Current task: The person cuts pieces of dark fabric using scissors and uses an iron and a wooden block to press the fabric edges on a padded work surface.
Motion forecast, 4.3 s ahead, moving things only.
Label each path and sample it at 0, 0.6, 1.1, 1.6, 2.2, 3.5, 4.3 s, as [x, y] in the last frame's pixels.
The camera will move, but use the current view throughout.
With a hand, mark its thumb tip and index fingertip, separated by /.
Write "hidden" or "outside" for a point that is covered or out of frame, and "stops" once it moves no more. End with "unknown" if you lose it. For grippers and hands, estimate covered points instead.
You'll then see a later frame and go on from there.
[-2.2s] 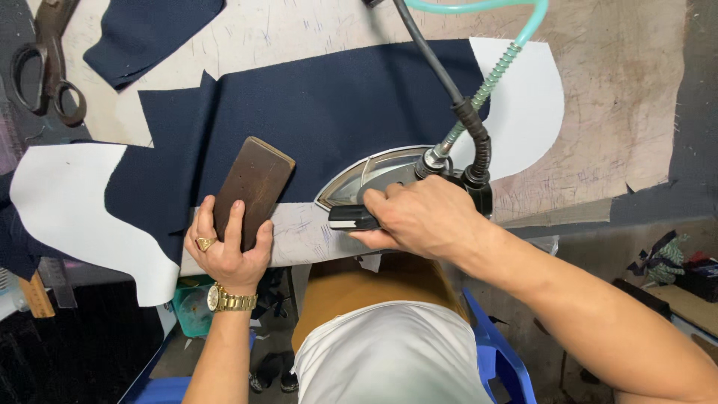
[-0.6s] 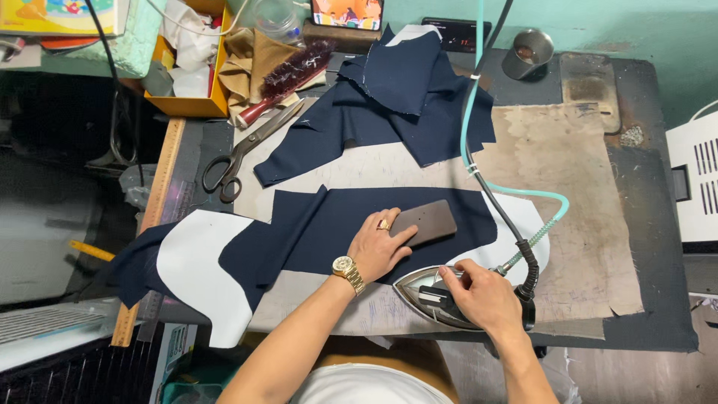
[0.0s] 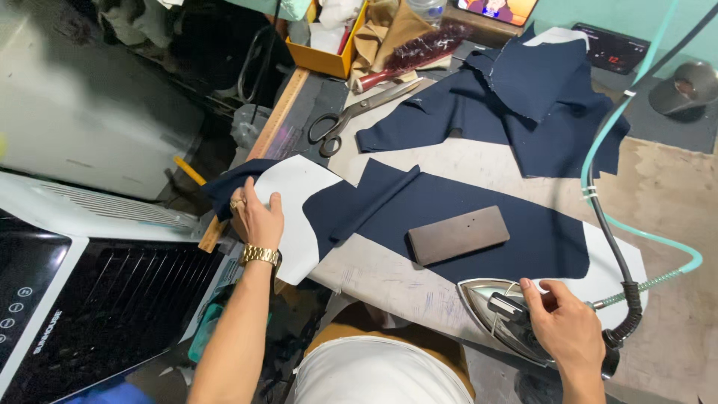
navy fabric panel with wavy white interfacing: [286, 213] [287, 210] [301, 215] [320, 235] [283, 230] [328, 190] [303, 187]
left hand: [278, 197]/[253, 180] [275, 196]/[270, 185] [352, 268]/[351, 252] [230, 179]/[235, 177] [421, 197]/[407, 206] [305, 145]/[309, 135] [367, 222]/[372, 216]
right hand: [525, 284]/[537, 291] [532, 289]/[540, 288] [379, 273]/[360, 245] [410, 257]/[410, 253] [341, 280]/[346, 299] [411, 229]/[406, 226] [404, 296]/[402, 290]

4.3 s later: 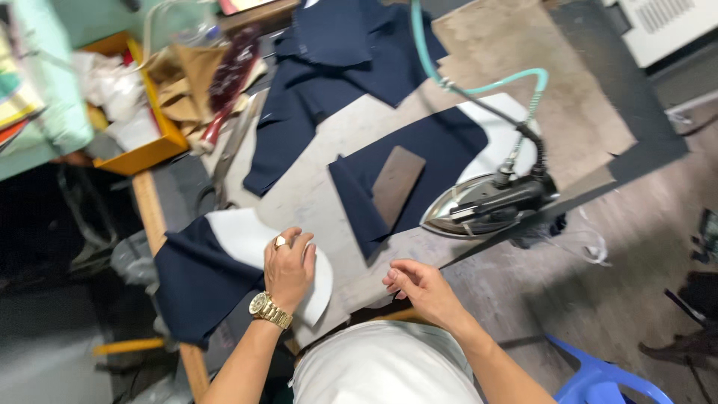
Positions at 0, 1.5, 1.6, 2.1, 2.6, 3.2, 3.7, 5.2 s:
steam iron with black handle: [487, 205] [487, 205] [487, 205] [487, 205] [487, 205] [487, 205] [489, 197] [495, 189]
brown wooden block: [395, 187] [395, 187] [395, 187] [395, 187] [314, 192] [364, 178] [366, 198] [483, 117]
long navy fabric panel with white end: [426, 163] [403, 174] [397, 180] stops
left hand: [314, 246]/[314, 238] [367, 177]/[362, 158] [365, 171]/[360, 161] [377, 247]/[371, 259] [338, 198]/[312, 182] [372, 198]/[364, 172] [370, 220]/[360, 199] [463, 148]/[468, 131]
right hand: [393, 272]/[387, 269] [470, 196]/[464, 187] [470, 195]/[464, 186] [466, 198]/[466, 187] [470, 184]/[470, 176] [464, 176]/[472, 167] [462, 179]/[472, 178] [464, 193]/[481, 188]

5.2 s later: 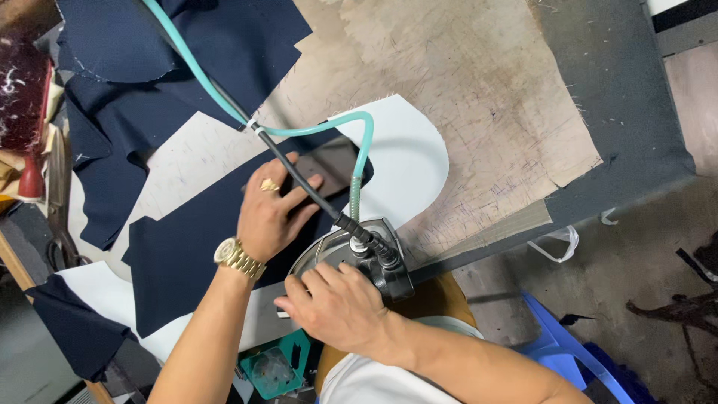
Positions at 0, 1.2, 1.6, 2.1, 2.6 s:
steam iron with black handle: [348, 265] [382, 268] [508, 231] [433, 164] [467, 66]
brown wooden block: [322, 172] [258, 273] [382, 258] [291, 272] [391, 154]
left hand: [315, 202]/[317, 181] [268, 293]/[252, 281] [392, 273]/[378, 256] [315, 284]/[290, 277] [414, 178]/[395, 155]
right hand: [275, 300]/[301, 290] [350, 337]/[373, 304] [491, 280]/[510, 242] [408, 184]/[446, 156] [430, 40]/[482, 36]

